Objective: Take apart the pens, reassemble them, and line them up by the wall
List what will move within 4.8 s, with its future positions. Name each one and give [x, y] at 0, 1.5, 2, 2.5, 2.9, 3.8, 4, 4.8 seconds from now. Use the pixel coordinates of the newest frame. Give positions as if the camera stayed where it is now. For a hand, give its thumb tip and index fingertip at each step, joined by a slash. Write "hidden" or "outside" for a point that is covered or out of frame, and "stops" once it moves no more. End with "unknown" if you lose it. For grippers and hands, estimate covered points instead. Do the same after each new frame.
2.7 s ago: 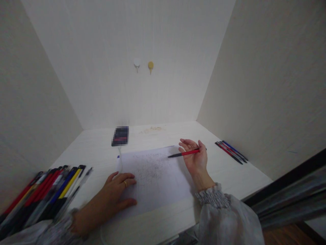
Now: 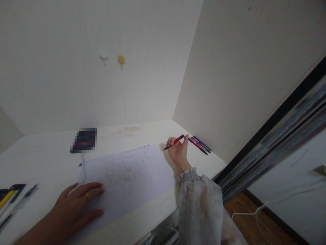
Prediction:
red and black pen: [174, 142] [184, 143] [180, 146] stops
clear pen rear barrel: [29, 194] [29, 194] [29, 194] [29, 194] [29, 194] [41, 190] [44, 189] [95, 197]
left hand: [98, 205]/[104, 190] [101, 208]/[104, 190] [101, 208]/[103, 190] [99, 207]/[104, 190] [99, 207]/[103, 190] [34, 189]/[28, 192] [40, 190]/[38, 195] [90, 206]/[95, 199]
right hand: [186, 135]/[175, 145] [193, 145]/[193, 143] [194, 145]/[195, 145] [195, 145]/[197, 146] [171, 143]/[172, 143] [160, 149]/[159, 151] [160, 150]/[159, 151] [92, 205]/[91, 206]

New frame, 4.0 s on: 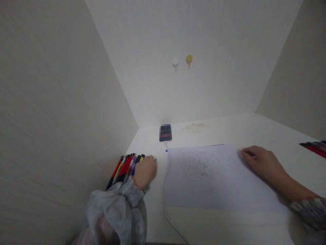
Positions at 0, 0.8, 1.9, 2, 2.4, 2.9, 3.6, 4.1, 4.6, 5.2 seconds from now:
clear pen rear barrel: [154, 161] [186, 180] [200, 169] [200, 169] [201, 168] [203, 167] [220, 156] [230, 152] [231, 156] [233, 157]
black ink refill: hidden hidden [187, 168] [187, 168] [187, 168] [188, 167] [185, 164] [190, 165] [192, 170] [195, 173]
left hand: [154, 161]/[153, 163] [184, 186]/[185, 181] [174, 165]/[173, 176] [174, 166]/[174, 176] [174, 167]/[174, 174] [175, 167]/[175, 167] [171, 164]/[171, 171] [171, 165]/[172, 164] [171, 165]/[172, 161] [174, 167]/[177, 163]
right hand: [244, 152]/[241, 154] [187, 186]/[185, 186] [207, 163]/[200, 163] [206, 163]/[202, 169] [207, 164]/[206, 169] [207, 167]/[207, 169] [229, 156]/[225, 154] [239, 151]/[237, 152] [239, 160]/[241, 162] [201, 177]/[199, 175]

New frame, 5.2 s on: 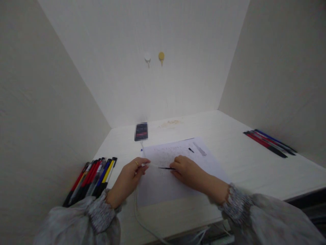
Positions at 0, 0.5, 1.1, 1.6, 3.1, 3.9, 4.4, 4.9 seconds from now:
black ink refill: [168, 168] [179, 162] [184, 162] hidden [183, 167] stops
small black pen clicker: [191, 150] [191, 150] [191, 150] [191, 150] hidden [198, 153] [198, 160] [198, 160]
small metal pen spring: hidden hidden [170, 159] [165, 162] [167, 167] stops
left hand: [146, 166]/[150, 162] [145, 170]/[151, 168] [153, 179]/[160, 168] [154, 181]/[162, 172] [153, 181]/[159, 171] stops
right hand: [173, 172]/[171, 169] [183, 166]/[183, 168] [184, 167]/[182, 164] [169, 161]/[168, 161] [192, 152]/[189, 153] [198, 150]/[197, 152] [191, 152]/[192, 154] unknown

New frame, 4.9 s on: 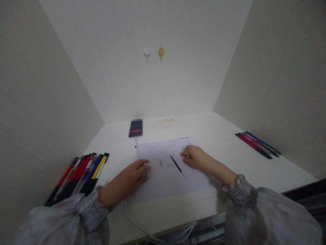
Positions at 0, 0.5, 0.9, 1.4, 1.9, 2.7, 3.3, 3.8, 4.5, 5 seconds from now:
clear pen rear barrel: hidden [198, 147] [200, 154] stops
black ink refill: [177, 164] [177, 164] [177, 164] [177, 164] [177, 164] [170, 157] [161, 157] [152, 155] [148, 163] [150, 166]
small metal pen spring: [161, 163] [161, 163] [161, 163] [161, 163] [161, 163] [161, 163] [150, 162] [142, 161] [140, 154] [145, 161]
left hand: [146, 176]/[153, 168] [145, 175]/[152, 170] [145, 175]/[152, 168] [138, 161]/[137, 162] unknown

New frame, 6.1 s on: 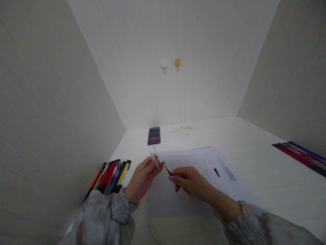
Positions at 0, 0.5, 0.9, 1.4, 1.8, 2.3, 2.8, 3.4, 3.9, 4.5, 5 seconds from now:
clear pen front barrel: [155, 160] [155, 162] [165, 174] [169, 171] [162, 172] [154, 166] [155, 168] [153, 165] stops
black ink refill: [171, 174] [168, 174] [173, 173] [169, 173] [161, 169] [155, 169] [155, 171] [153, 168] stops
small black pen clicker: [216, 172] [216, 172] [216, 172] [216, 172] [208, 172] [194, 171] [179, 170] [167, 175] stops
left hand: [157, 161]/[158, 158] [157, 161]/[158, 160] [168, 176]/[167, 171] [170, 182]/[172, 179] [167, 176]/[167, 171] [164, 176]/[164, 174] [168, 173]/[169, 174] [166, 170]/[164, 173] [165, 171]/[165, 171] stops
right hand: [172, 177]/[173, 186] [171, 178]/[175, 190] [172, 176]/[173, 174] [177, 159]/[177, 158] [216, 164]/[215, 166] [213, 167]/[209, 167] [181, 166]/[179, 165] [187, 163]/[188, 163] [204, 171]/[203, 173] [177, 179]/[176, 181] [176, 179]/[175, 180]

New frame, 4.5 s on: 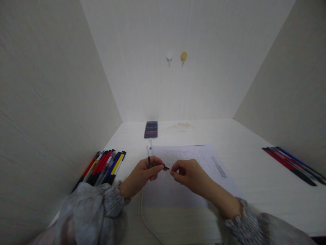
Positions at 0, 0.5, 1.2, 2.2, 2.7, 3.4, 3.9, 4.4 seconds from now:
clear pen front barrel: [149, 158] [149, 158] [148, 157] [160, 163] [159, 164] [159, 161] [157, 164] [158, 165]
small black pen clicker: [167, 168] [166, 169] [166, 167] [171, 159] [173, 158] [170, 158] [166, 166] hidden
right hand: [173, 173]/[172, 175] [172, 172]/[171, 173] [173, 171]/[171, 171] [174, 162]/[172, 161] [179, 161]/[176, 160] [175, 160]/[173, 160] [169, 168]/[168, 169] [177, 164]/[177, 166]

